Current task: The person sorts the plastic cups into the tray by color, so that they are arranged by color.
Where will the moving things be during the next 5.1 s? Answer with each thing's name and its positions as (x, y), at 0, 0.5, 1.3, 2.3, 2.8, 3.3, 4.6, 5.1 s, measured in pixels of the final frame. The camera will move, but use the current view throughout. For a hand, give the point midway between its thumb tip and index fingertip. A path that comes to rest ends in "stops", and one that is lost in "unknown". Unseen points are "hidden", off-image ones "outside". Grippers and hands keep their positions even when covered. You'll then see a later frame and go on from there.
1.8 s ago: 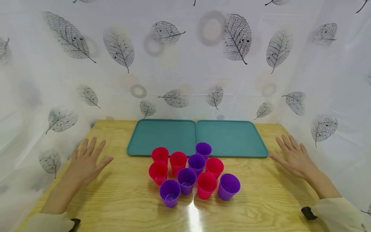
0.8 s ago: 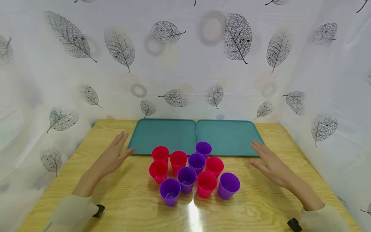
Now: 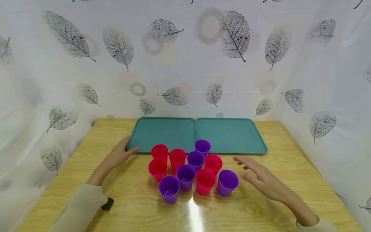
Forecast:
purple plastic cup: (227, 183) (227, 183) (227, 184) (229, 129) (210, 111) (197, 111) (190, 120) (190, 120)
right hand: (237, 164) (229, 176) (227, 181) (230, 125) (211, 107) (196, 107) (194, 110) (208, 116)

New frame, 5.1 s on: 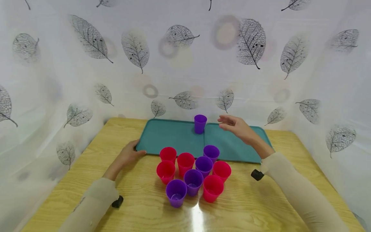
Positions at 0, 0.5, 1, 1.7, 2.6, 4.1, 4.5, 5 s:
purple plastic cup: (211, 153) (211, 153) (211, 153) (210, 153) (214, 151) (211, 120) (199, 129) (197, 133)
right hand: (219, 121) (220, 142) (218, 151) (212, 152) (215, 148) (212, 117) (198, 126) (197, 129)

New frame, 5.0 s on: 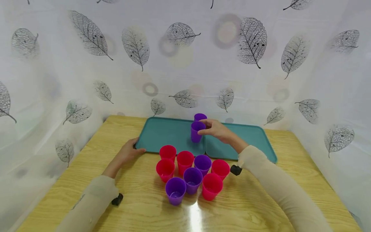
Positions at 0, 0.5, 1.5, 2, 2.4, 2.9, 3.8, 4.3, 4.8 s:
purple plastic cup: (202, 164) (202, 164) (202, 164) (202, 164) (202, 164) (202, 164) (202, 164) (203, 160) (209, 141)
right hand: (197, 128) (199, 129) (212, 140) (208, 156) (205, 160) (203, 162) (202, 163) (202, 159) (210, 136)

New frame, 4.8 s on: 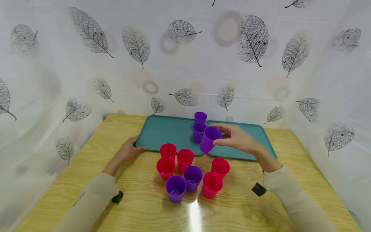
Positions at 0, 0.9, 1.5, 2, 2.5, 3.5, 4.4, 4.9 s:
purple plastic cup: (210, 139) (198, 101) (182, 108) (178, 117) (177, 121) stops
right hand: (211, 134) (200, 95) (183, 102) (177, 112) (176, 116) (191, 103) (202, 152) (198, 168)

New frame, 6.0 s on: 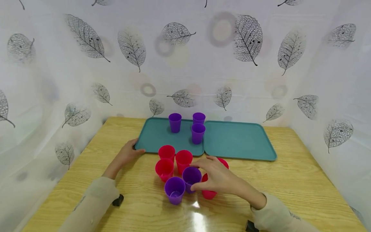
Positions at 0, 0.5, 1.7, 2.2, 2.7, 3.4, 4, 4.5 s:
purple plastic cup: (191, 179) (192, 180) (185, 110) (170, 105) (161, 119) (157, 131) stops
right hand: (190, 178) (190, 178) (184, 102) (168, 97) (157, 113) (154, 126) (152, 125) (162, 113)

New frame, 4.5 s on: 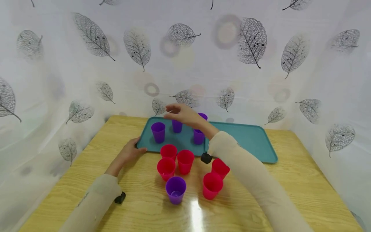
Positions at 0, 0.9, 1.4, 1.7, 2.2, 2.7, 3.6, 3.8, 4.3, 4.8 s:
purple plastic cup: (176, 190) (176, 190) (176, 190) (176, 190) (176, 190) (176, 190) (176, 190) (177, 188) (187, 157) (187, 127)
right hand: (165, 112) (186, 143) (186, 166) (182, 176) (178, 184) (176, 187) (175, 189) (176, 186) (187, 152) (188, 121)

